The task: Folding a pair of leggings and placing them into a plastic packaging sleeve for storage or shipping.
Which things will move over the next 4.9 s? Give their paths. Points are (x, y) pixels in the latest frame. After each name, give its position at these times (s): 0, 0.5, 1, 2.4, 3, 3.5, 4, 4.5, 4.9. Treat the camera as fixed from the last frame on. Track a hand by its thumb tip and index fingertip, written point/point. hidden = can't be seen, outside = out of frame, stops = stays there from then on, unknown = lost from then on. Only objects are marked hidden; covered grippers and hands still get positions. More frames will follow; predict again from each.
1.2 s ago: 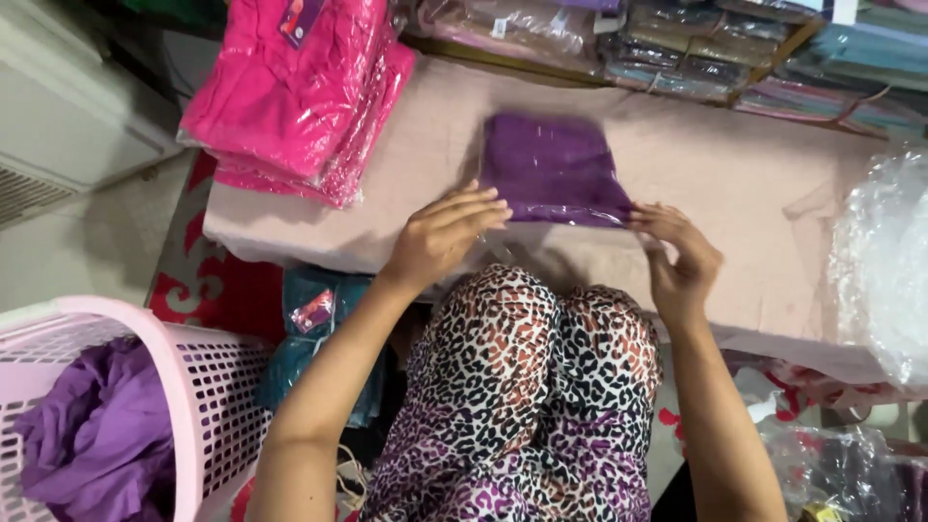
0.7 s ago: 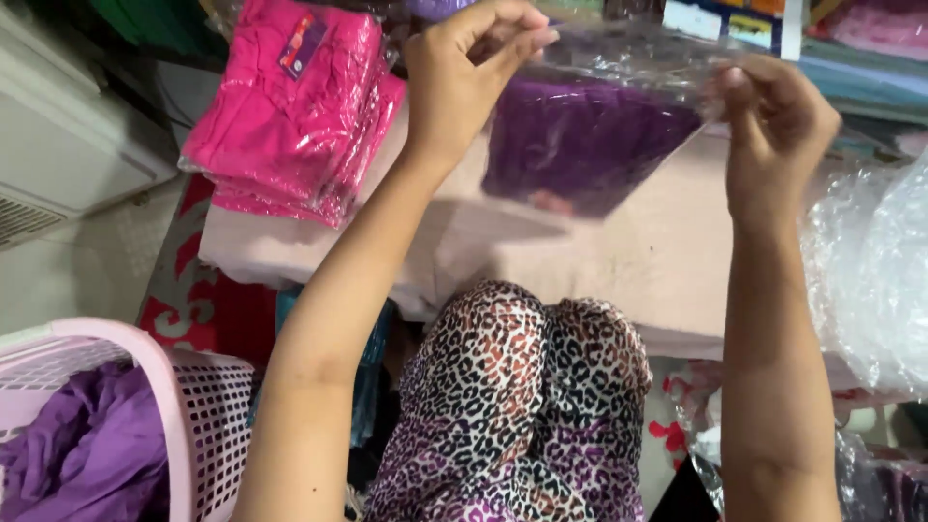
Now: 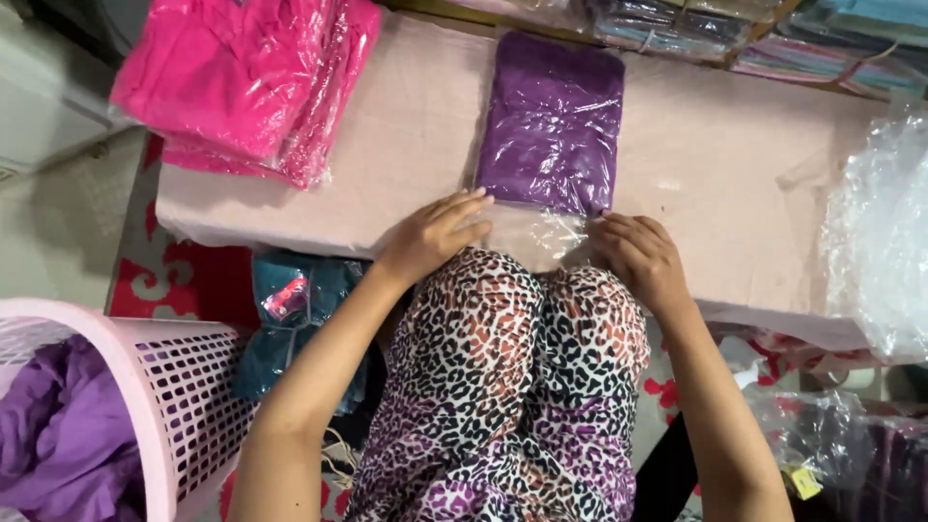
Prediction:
purple leggings in clear plastic sleeve: (552, 128) (552, 141) (548, 138) (546, 145) (546, 143) (552, 133) (547, 133) (545, 138) (563, 131)
left hand: (483, 221)/(492, 217) (488, 184)/(487, 178) (482, 170)/(475, 173) (492, 188)/(500, 180) (481, 175)/(498, 147) (554, 142)/(554, 87) (540, 149)/(541, 91) (555, 173)/(558, 118) (565, 190)/(578, 172)
right hand: (600, 241)/(598, 238) (608, 204)/(602, 202) (612, 188)/(608, 182) (601, 197)/(602, 188) (602, 197)/(594, 173) (559, 143)/(577, 89) (549, 143)/(565, 98) (563, 129)/(573, 92) (731, 168)/(735, 142)

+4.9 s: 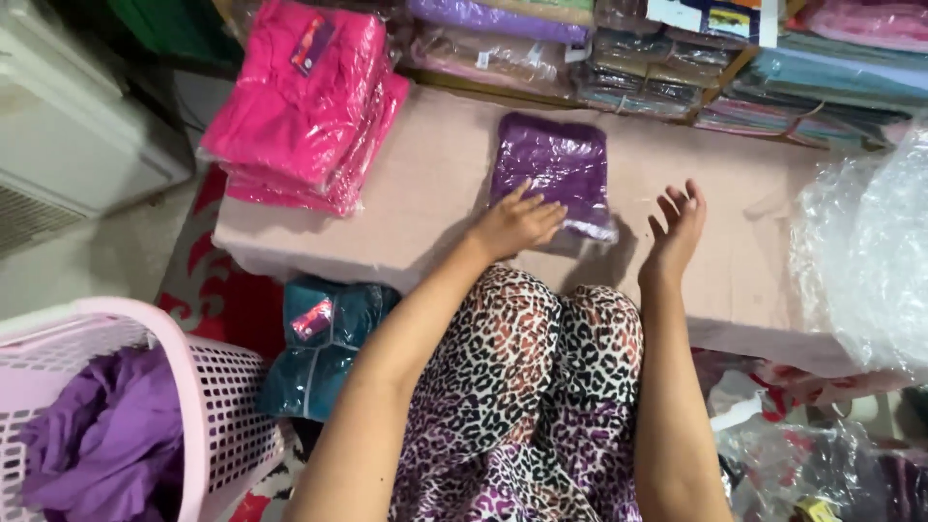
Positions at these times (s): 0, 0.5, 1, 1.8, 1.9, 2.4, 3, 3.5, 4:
purple leggings in clear plastic sleeve: (552, 174) (542, 207) (536, 208) (535, 216) (536, 214) (537, 206) (247, 120) (230, 109) (249, 84)
left hand: (556, 223)/(566, 207) (479, 183)/(467, 158) (536, 208)/(529, 166) (529, 213)/(521, 171) (529, 214)/(520, 172) (488, 202)/(443, 145) (189, 157)/(154, 134) (244, 178)/(238, 142) (109, 104)/(167, 102)
right hand: (691, 200)/(693, 180) (598, 202)/(624, 172) (539, 217)/(547, 174) (582, 251)/(609, 235) (582, 250)/(609, 240) (588, 229)/(605, 209) (304, 56)/(297, 42) (270, 166)/(255, 138) (350, 118)/(337, 107)

